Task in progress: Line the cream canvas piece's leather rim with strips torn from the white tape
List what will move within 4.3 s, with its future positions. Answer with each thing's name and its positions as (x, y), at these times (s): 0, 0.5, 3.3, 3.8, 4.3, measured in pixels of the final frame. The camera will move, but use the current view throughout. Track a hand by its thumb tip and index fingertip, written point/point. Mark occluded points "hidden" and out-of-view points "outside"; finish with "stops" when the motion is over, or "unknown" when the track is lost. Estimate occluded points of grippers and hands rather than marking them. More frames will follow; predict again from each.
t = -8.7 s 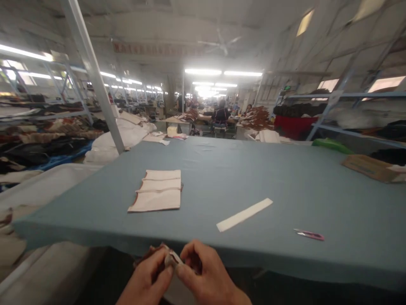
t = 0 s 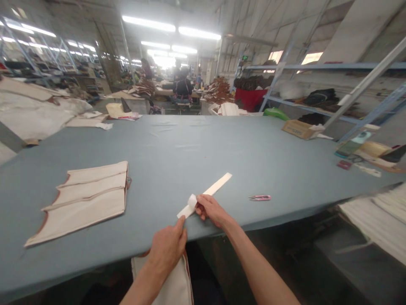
cream canvas piece with brown leather rim: (174, 284) hidden hidden hidden outside
white tape strip: (206, 194) (205, 192) outside outside outside
right hand: (193, 194)/(194, 207) (198, 188)/(199, 199) (126, 292)/(148, 304) (186, 268)/(186, 281) (186, 281)/(187, 298)

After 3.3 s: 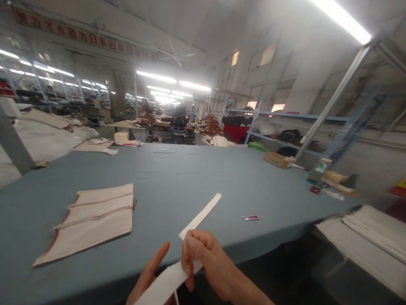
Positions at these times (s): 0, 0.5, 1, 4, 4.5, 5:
white tape strip: (171, 278) (175, 288) (171, 290) hidden hidden outside
right hand: (185, 235)/(184, 264) (202, 254)/(198, 277) (199, 273)/(197, 301) unknown

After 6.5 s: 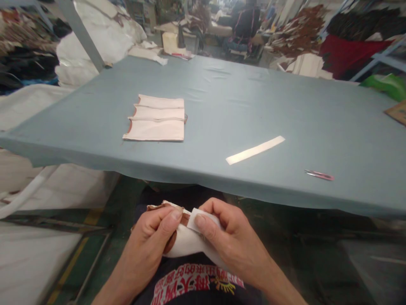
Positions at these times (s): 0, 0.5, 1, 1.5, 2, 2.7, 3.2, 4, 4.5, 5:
cream canvas piece with brown leather rim: (183, 239) (183, 234) (181, 236) (182, 235) (185, 224) (195, 232) (194, 241) (188, 260) (198, 254) (198, 257)
white tape strip: (206, 227) (207, 222) (200, 224) (198, 224) (204, 224) (214, 240) (210, 241) (203, 261) (201, 265) (203, 269)
left hand: (180, 210)/(174, 239) (181, 206)/(170, 243) (177, 210)/(167, 246) (177, 209)/(169, 242) (183, 218)/(184, 234) (186, 221)/(191, 237) (185, 212)/(189, 228) (169, 210)/(177, 221) (168, 223)/(191, 225) (178, 222)/(196, 219)
right hand: (193, 217)/(198, 230) (192, 213)/(200, 227) (187, 214)/(194, 224) (186, 214)/(194, 221) (191, 213)/(194, 217) (190, 217)/(197, 222) (190, 212)/(191, 203) (188, 210)/(193, 215) (192, 225)/(203, 224) (194, 222)/(203, 225)

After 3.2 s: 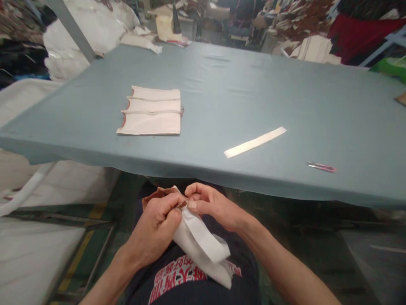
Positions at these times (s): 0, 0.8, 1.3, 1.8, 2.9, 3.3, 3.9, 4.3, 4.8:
cream canvas piece with brown leather rim: (187, 237) (177, 260) (188, 252) (190, 254) (191, 263) (195, 258) (200, 256) (190, 266) (174, 271)
white tape strip: (204, 237) (192, 260) (191, 263) (195, 266) (194, 276) (202, 277) (198, 265) (181, 288) (149, 297)
left hand: (178, 208)/(183, 224) (157, 208)/(166, 220) (159, 221)/(181, 223) (171, 219)/(189, 215) (181, 213)/(170, 228) (211, 212)/(182, 239) (194, 198)/(173, 225) (184, 235)/(154, 254) unknown
right hand: (182, 209)/(186, 199) (178, 207)/(184, 212) (183, 222)/(195, 221) (184, 220)/(195, 222) (201, 224)/(209, 231) (208, 224)/(227, 230) (198, 215)/(206, 227) (191, 234)/(211, 240) (203, 215)/(218, 225)

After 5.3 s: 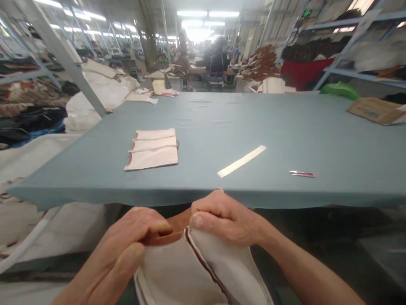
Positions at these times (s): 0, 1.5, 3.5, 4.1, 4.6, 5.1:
cream canvas piece with brown leather rim: (193, 269) (201, 267) (189, 267) (195, 275) (190, 280) (192, 282)
white tape strip: (141, 288) (164, 291) (168, 290) (176, 291) (171, 302) (177, 291)
left hand: (151, 237)/(167, 242) (190, 226)/(186, 251) unknown
right hand: (183, 226)/(212, 231) (191, 232)/(205, 229) (188, 236)/(192, 236) (187, 240)/(193, 238) (196, 242)/(201, 247) (193, 246)/(196, 250)

